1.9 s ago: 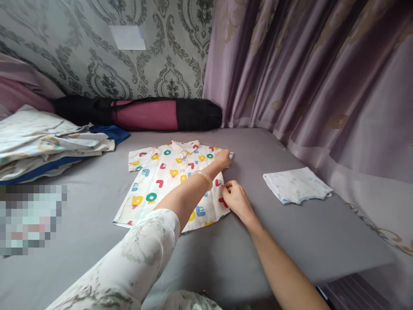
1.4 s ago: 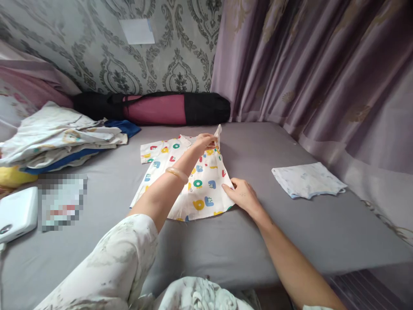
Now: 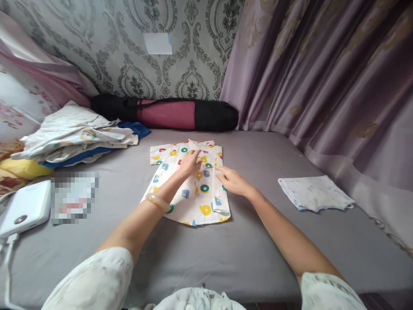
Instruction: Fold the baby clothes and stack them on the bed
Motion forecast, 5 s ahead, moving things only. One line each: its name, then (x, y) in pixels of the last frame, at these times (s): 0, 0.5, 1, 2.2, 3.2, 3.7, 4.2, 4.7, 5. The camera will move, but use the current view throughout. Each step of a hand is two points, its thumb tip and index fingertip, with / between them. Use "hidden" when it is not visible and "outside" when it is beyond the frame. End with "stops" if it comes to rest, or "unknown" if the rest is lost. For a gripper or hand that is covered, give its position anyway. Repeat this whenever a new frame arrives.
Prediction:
left hand: (200, 163)/(202, 152) (207, 208)/(202, 185) (204, 197)/(197, 180) (203, 199)/(195, 180) (203, 198)/(195, 180) (201, 199)/(195, 180) (192, 189)/(189, 178) (187, 187)/(188, 178) (178, 182)/(179, 176)
right hand: (217, 175)/(212, 171) (205, 152)/(212, 146) (203, 147)/(210, 142) (190, 151)/(193, 143) (184, 145)/(187, 140) (203, 147)/(208, 143) (201, 158)/(204, 152) (205, 186)/(208, 173) (204, 190)/(207, 177)

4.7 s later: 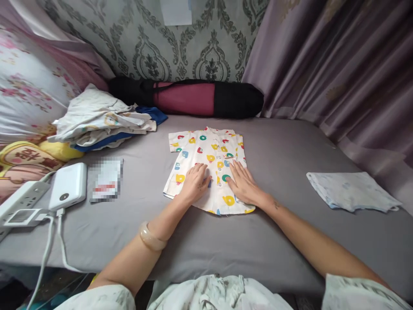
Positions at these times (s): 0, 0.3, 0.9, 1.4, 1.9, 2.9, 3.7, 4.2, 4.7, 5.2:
white baby shirt with colorful letters: (209, 167) (209, 167) (207, 169) (209, 167) (214, 171) (222, 170) (219, 170) stops
left hand: (209, 177)/(209, 168) (200, 171)/(200, 165) (173, 164)/(172, 167) (175, 177)/(171, 181) (181, 176)/(184, 175) (203, 188)/(202, 187) (200, 195)/(204, 184) (197, 196)/(208, 189) (200, 200)/(209, 192) (204, 203)/(210, 195)
right hand: (227, 176)/(229, 163) (226, 180)/(228, 167) (177, 143)/(178, 147) (172, 147)/(171, 142) (197, 132)/(194, 129) (218, 149)/(218, 146) (196, 139)/(199, 133) (198, 137)/(201, 131) (205, 140)/(209, 134) unknown

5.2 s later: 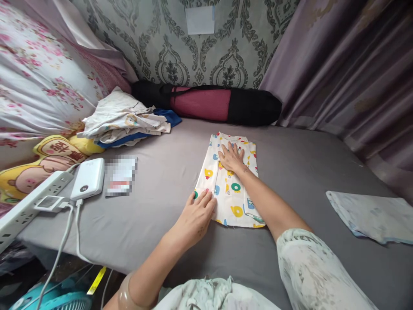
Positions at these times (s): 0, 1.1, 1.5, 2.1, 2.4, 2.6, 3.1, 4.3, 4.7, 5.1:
left hand: (211, 211)/(218, 203) (206, 210)/(206, 193) (192, 202)/(198, 190) (189, 185)/(196, 175) (194, 177)/(202, 170) (199, 175)/(206, 170) (224, 191)/(222, 175) (200, 215)/(206, 206) (190, 207)/(205, 210) (202, 194)/(206, 194)

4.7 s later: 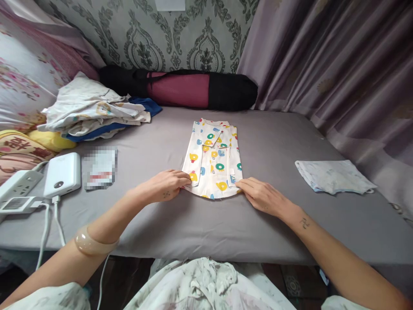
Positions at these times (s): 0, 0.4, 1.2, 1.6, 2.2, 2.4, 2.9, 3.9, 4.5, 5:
white baby shirt with colorful letters: (213, 159) (213, 157) (214, 148) (214, 148) (214, 148) (214, 148) (214, 148) (215, 146) (216, 167) (216, 157)
left hand: (178, 187)/(193, 189) (188, 174)/(192, 174) (190, 159)/(189, 155) (207, 157)/(208, 145) (208, 170)/(208, 157) (209, 170)/(209, 157) (201, 169)/(201, 156) (194, 166)/(197, 163) (178, 186)/(191, 184) (190, 144)/(189, 148)
right hand: (245, 191)/(233, 188) (243, 178)/(235, 180) (242, 165)/(240, 165) (222, 156)/(223, 144) (211, 172)/(210, 158) (211, 171)/(210, 158) (221, 170)/(220, 158) (244, 171)/(230, 161) (263, 198)/(239, 190) (246, 151)/(242, 153)

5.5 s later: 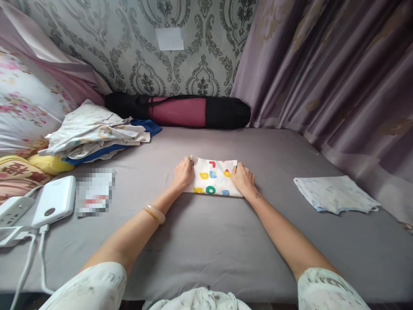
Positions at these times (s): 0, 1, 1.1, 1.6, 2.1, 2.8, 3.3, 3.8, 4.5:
left hand: (191, 162)/(191, 164) (190, 162)/(188, 164) (190, 162)/(187, 163) (209, 172)/(209, 163) (208, 172)/(210, 164) (207, 173)/(199, 161) (204, 175)/(199, 162) (209, 175)/(203, 166) (209, 171)/(209, 163)
right hand: (236, 168)/(236, 169) (238, 171)/(233, 167) (238, 170)/(234, 168) (211, 172)/(210, 162) (211, 173)/(210, 163) (220, 170)/(228, 162) (225, 174)/(228, 164) (214, 174)/(218, 163) (212, 173)/(211, 163)

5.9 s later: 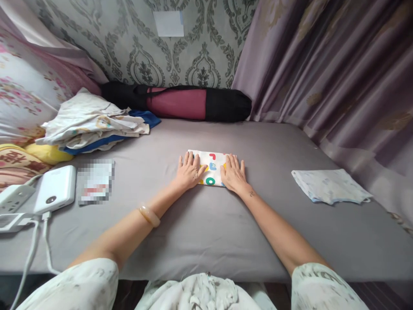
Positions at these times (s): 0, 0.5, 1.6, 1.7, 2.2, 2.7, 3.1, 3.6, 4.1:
left hand: (205, 165)/(197, 155) (195, 161)/(193, 155) (187, 161)/(189, 153) (185, 160)/(187, 152) (175, 154)/(180, 151) (199, 164)/(199, 155) (203, 169)/(204, 161) (204, 172)/(202, 161) (198, 153)/(200, 154)
right hand: (223, 166)/(227, 156) (210, 164)/(214, 153) (190, 160)/(193, 151) (190, 161)/(193, 152) (182, 169)/(184, 156) (203, 163)/(205, 153) (209, 163)/(211, 154) (221, 164)/(226, 156) (225, 155)/(223, 155)

